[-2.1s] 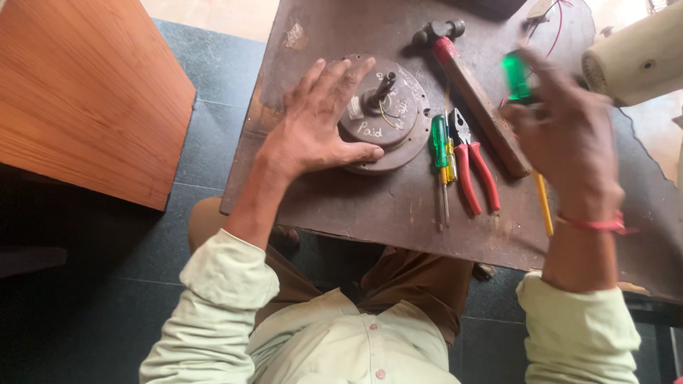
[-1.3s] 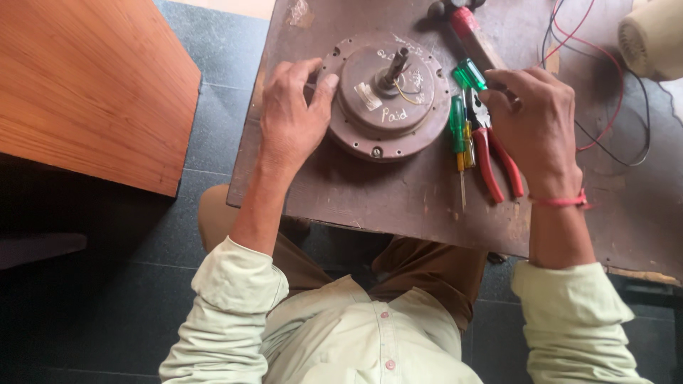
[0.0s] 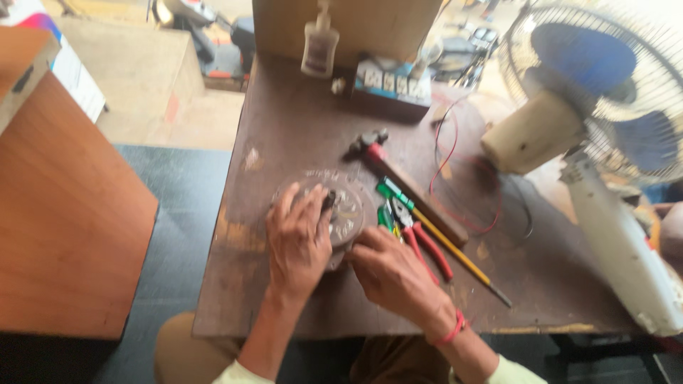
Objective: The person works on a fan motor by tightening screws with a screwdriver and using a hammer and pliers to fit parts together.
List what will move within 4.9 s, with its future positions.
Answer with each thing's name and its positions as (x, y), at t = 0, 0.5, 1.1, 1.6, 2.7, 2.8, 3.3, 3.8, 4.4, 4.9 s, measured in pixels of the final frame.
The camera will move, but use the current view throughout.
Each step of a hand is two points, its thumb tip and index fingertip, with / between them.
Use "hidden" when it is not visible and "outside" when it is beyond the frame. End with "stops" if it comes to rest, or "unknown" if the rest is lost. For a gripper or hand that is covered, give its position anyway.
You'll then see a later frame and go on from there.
right hand: (360, 267)/(350, 263) (360, 283)/(347, 268) (362, 287)/(340, 275) (356, 283)/(331, 270) (361, 280)/(332, 267) (356, 283)/(333, 265) (362, 284)/(335, 267) (362, 284)/(340, 273) (360, 288)/(339, 272) (359, 282)/(339, 268)

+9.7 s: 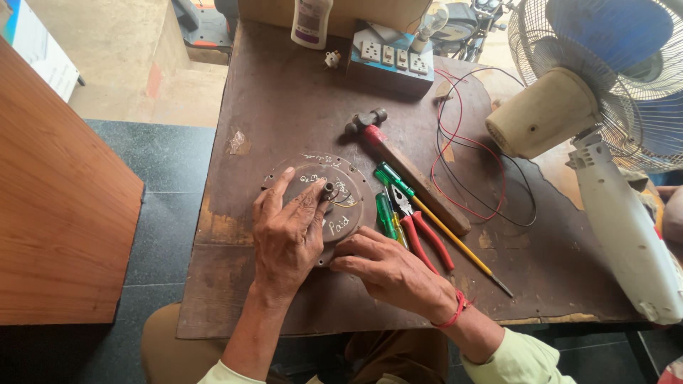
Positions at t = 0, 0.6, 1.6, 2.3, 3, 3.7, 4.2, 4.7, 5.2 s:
right hand: (362, 275)/(330, 265) (363, 278)/(336, 267) (363, 272)/(336, 261) (359, 274)/(330, 263) (354, 273)/(328, 261) (353, 276)/(328, 263) (355, 276)/(331, 261) (350, 274)/(328, 258) (345, 275)/(325, 259)

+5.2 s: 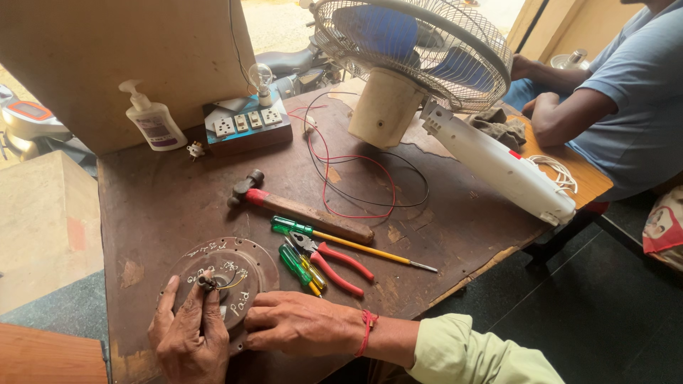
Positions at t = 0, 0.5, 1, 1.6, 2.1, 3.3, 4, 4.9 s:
round brown fan motor: (220, 295) (222, 292) (221, 292) (222, 291) (221, 288) (222, 277) (199, 318) (222, 279)
left hand: (219, 292)/(207, 277) (216, 290)/(204, 277) (215, 290)/(204, 275) (216, 291)/(204, 276) (216, 284)/(203, 273) (220, 277)/(196, 245) (221, 257)/(202, 240) (216, 263)/(203, 247)
right hand: (275, 346)/(241, 346) (278, 342)/(245, 342) (278, 343)/(243, 344) (278, 348)/(244, 350) (352, 217)/(350, 211) (379, 255)/(369, 248) (366, 267)/(356, 258) (223, 259)/(206, 242)

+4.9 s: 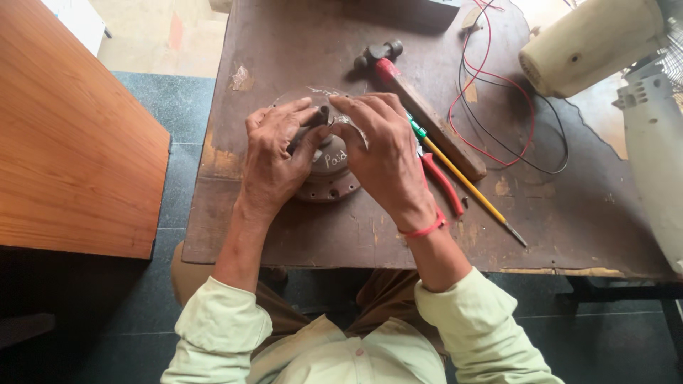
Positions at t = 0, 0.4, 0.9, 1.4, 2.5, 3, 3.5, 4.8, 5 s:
round brown fan motor: (320, 147) (320, 145) (318, 156) (315, 142) (308, 155) (309, 153) (316, 153) (315, 157) (313, 158)
left hand: (323, 129)/(317, 108) (312, 123)/(314, 109) (314, 122)/(321, 111) (313, 131)/(314, 104) (301, 134)/(304, 122) (302, 136)/(305, 122) (311, 129)/(314, 110) (325, 101)/(319, 107) (324, 100)/(319, 106)
right hand: (337, 126)/(333, 98) (338, 121)/(336, 110) (338, 129)/(317, 126) (330, 121)/(330, 118) (317, 133)/(300, 122) (306, 110)/(305, 114) (313, 104)/(306, 97) (336, 140)/(335, 134) (332, 132)/(316, 125)

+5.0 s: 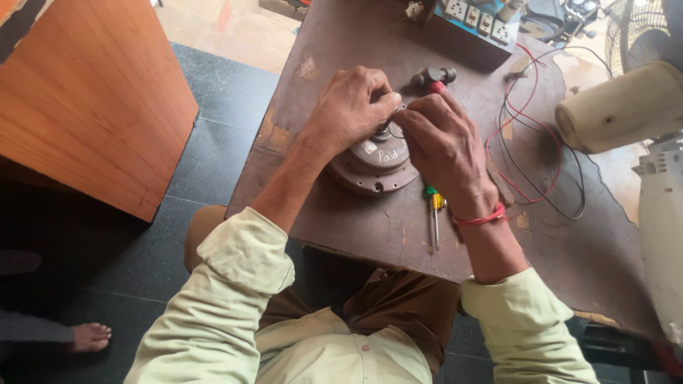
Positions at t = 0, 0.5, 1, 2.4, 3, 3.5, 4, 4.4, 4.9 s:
left hand: (397, 96)/(387, 100) (390, 101)/(379, 106) (378, 106)/(375, 108) (395, 108)/(386, 108) (391, 109)/(385, 107) (386, 127)/(388, 110) (378, 123)/(381, 109) (373, 118)/(375, 105) (354, 115)/(357, 104)
right hand: (404, 125)/(395, 114) (400, 104)/(400, 98) (409, 105)/(415, 85) (402, 128)/(395, 118) (400, 117)/(398, 112) (396, 111)/(400, 100) (398, 101)/(394, 91) (398, 111)/(399, 97) (371, 109)/(374, 95)

